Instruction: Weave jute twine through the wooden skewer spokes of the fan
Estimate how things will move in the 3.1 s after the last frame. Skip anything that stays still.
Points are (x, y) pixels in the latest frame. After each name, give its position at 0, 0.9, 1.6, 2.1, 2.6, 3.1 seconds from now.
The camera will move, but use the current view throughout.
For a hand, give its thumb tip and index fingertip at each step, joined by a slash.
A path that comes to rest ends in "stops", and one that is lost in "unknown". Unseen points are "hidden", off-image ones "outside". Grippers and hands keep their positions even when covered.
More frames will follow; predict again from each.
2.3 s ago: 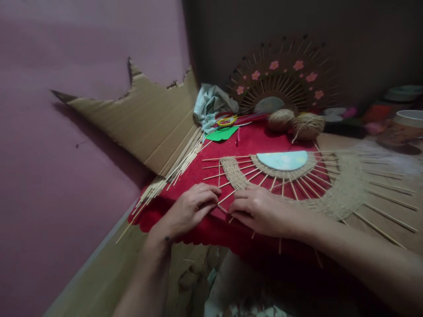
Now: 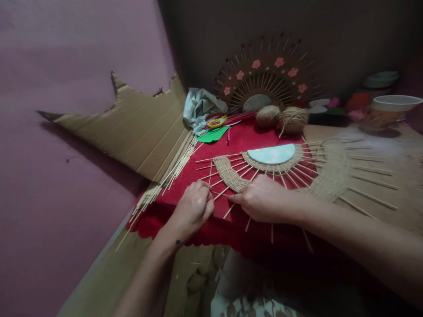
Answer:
jute twine strand: (219, 195) (238, 194) (242, 195) (248, 204) (252, 213) (245, 225)
left hand: (211, 199)/(211, 205) (212, 198)/(213, 203) (227, 191)/(232, 184) (239, 199)/(233, 183) (239, 208)/(247, 201) (243, 219)/(247, 201)
right hand: (243, 203)/(233, 203) (266, 206)/(253, 208) (267, 203)/(255, 203) (268, 214)/(263, 219) (272, 224)/(271, 230) (258, 240)/(253, 244)

